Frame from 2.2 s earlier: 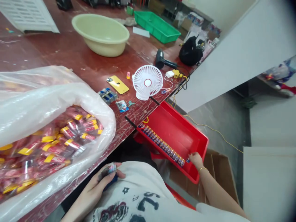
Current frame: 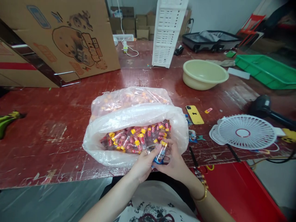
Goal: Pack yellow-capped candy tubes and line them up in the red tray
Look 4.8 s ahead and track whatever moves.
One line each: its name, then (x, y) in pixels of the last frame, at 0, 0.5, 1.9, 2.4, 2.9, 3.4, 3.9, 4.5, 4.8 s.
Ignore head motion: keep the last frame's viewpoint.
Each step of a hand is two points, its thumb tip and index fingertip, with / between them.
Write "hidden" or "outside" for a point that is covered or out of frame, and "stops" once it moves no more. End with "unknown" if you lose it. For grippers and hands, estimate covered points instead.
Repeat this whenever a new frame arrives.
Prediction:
stack of blue label sleeves: (151, 152) (154, 153) (173, 183) (150, 160) (150, 152) (154, 153) stops
yellow-capped candy tube: (161, 152) (167, 152) hidden hidden hidden hidden hidden hidden hidden
yellow-capped candy tube: hidden hidden hidden hidden (167, 139) (167, 135) (161, 148) (166, 152) (166, 152)
left hand: (162, 146)/(166, 149) (167, 154)/(167, 153) (183, 185)/(183, 179) (157, 158)/(159, 157) (160, 152)/(158, 149) (168, 159)/(161, 157) (163, 149)/(165, 149) (165, 154)/(166, 155) (167, 155)/(166, 151)

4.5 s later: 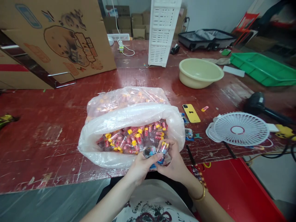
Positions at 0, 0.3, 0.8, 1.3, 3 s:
stack of blue label sleeves: (150, 154) (150, 153) (170, 176) (172, 174) (142, 169)
yellow-capped candy tube: (163, 152) (163, 152) outside outside hidden
left hand: (161, 154)/(162, 154) (163, 154)/(163, 151) (179, 177)/(178, 173) (181, 176)/(179, 168) (150, 179)/(152, 171)
right hand: (154, 163)/(162, 145) (156, 164)/(163, 146) outside outside (155, 166)/(153, 153)

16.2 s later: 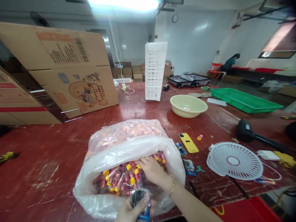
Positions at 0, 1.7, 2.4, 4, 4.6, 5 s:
stack of blue label sleeves: hidden (146, 188) (150, 183) (153, 186) (172, 204) outside
yellow-capped candy tube: hidden (160, 175) (156, 183) (162, 182) (185, 198) outside
right hand: (144, 167)/(135, 163) (161, 169)/(164, 167) (152, 207)/(156, 173) (158, 200)/(164, 175) (194, 202)/(199, 196) outside

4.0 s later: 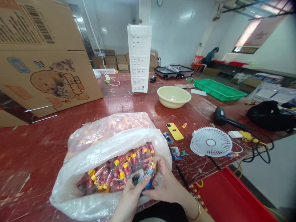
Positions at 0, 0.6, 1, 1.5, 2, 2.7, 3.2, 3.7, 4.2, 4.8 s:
stack of blue label sleeves: (141, 179) (159, 191) (176, 208) (168, 205) (160, 201) (126, 189) (136, 184) (143, 192) (141, 179) (142, 180)
yellow-capped candy tube: (150, 173) (171, 184) (269, 221) (209, 193) hidden hidden hidden hidden hidden hidden
yellow-capped candy tube: hidden hidden hidden hidden hidden (148, 164) (147, 171) (149, 175) (152, 175) (152, 176)
left hand: (149, 173)/(152, 177) (176, 193)/(172, 192) (187, 207)/(181, 194) unknown
right hand: (146, 192)/(152, 166) (179, 187)/(183, 180) outside (217, 187)/(215, 186) (215, 189)/(219, 193) (148, 165)/(146, 162) (148, 168)/(151, 167) (152, 164)/(154, 166) (148, 192)/(150, 168) (146, 196)/(150, 169)

